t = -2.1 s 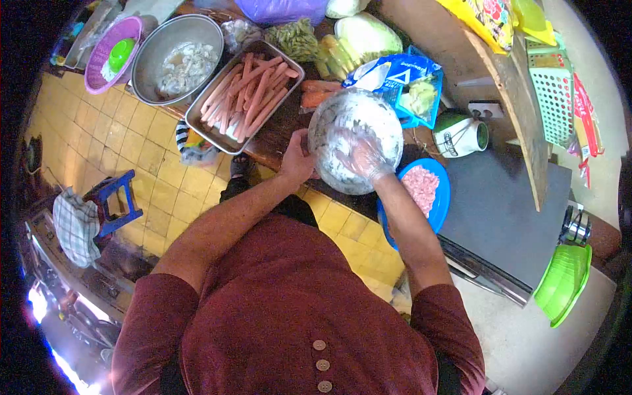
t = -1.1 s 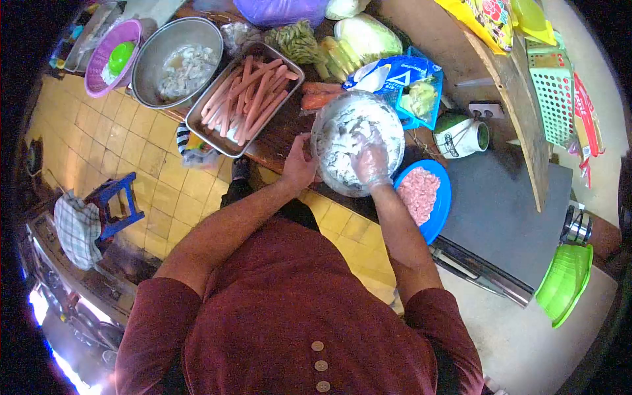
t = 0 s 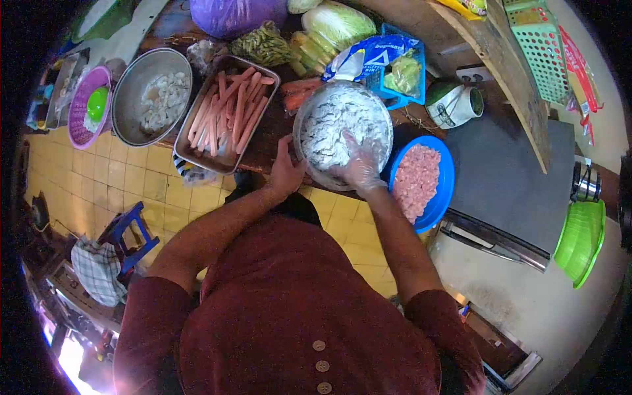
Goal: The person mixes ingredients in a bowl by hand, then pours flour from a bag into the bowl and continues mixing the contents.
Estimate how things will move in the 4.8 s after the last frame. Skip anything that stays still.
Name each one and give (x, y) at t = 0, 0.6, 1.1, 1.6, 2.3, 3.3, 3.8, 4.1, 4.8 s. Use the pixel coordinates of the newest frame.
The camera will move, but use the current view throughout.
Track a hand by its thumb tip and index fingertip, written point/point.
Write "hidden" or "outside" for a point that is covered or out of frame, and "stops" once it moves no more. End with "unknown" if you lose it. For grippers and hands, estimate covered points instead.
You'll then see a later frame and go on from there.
blue flour bag: (370, 56) (370, 56) (370, 56) (370, 56) (370, 56) (413, 128) (440, 148) (434, 157) (429, 166)
left hand: (303, 156)/(292, 132) (303, 151)/(291, 129) (304, 151)/(292, 130) (303, 149)/(291, 127) (310, 132)/(298, 101) (457, 107)/(456, 110) (436, 108)/(440, 85) (419, 125)/(422, 119) (432, 135)/(423, 128)
right hand: (337, 168)/(347, 128) (374, 129)/(375, 117) (391, 119)/(393, 112) (403, 124)/(402, 102) (353, 148)/(357, 128) (357, 157)/(370, 130) (445, 191)/(460, 177) (466, 200)/(470, 185) (447, 199)/(450, 188)

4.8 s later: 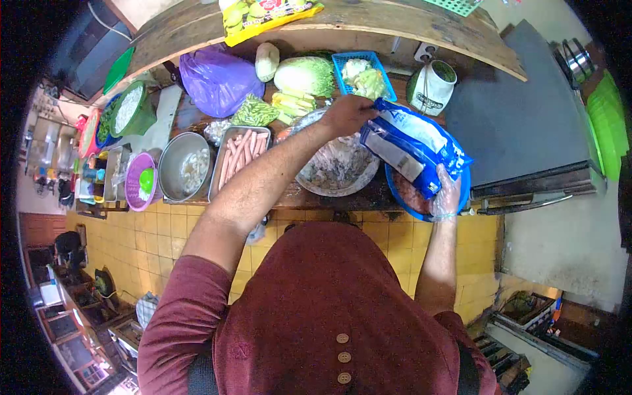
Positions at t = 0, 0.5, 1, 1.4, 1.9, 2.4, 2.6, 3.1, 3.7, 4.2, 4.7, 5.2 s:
blue flour bag: (413, 144) (383, 123) (354, 125) (348, 133) (354, 120) (343, 105) (341, 102) (328, 70) (320, 88) stops
left hand: (377, 110)/(371, 110) (394, 81)/(385, 79) (358, 74)/(365, 66) (337, 83)/(344, 78) (337, 73)/(340, 72) (332, 60)/(336, 56) (322, 54)/(326, 50) (310, 41)/(313, 39) (300, 67)/(296, 64) (301, 179)/(294, 170) (308, 184)/(294, 173) (309, 183)/(298, 173)
right hand: (439, 163)/(442, 154) (413, 141)/(395, 138) (376, 125)/(355, 133) (366, 124)/(347, 127) (367, 120)/(355, 131) (361, 111)/(348, 121) (361, 106)/(348, 114) (372, 133)/(369, 143) (335, 154)/(335, 145) (335, 149)/(331, 138) (326, 143)/(327, 130) (325, 160)/(319, 131)

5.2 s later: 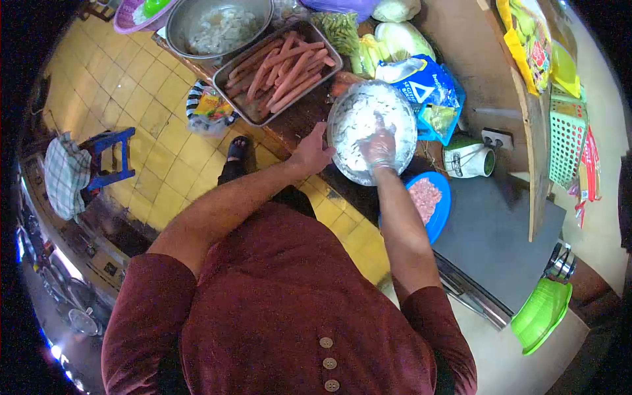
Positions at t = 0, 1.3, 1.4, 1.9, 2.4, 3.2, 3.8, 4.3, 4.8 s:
right hand: (360, 138)/(379, 111) (381, 143)/(403, 121) (354, 148)/(381, 119) (393, 144)/(399, 127) (360, 121)/(370, 95) (402, 133)/(405, 122) (344, 134)/(350, 110) (392, 126)/(393, 122) (344, 130)/(356, 103)

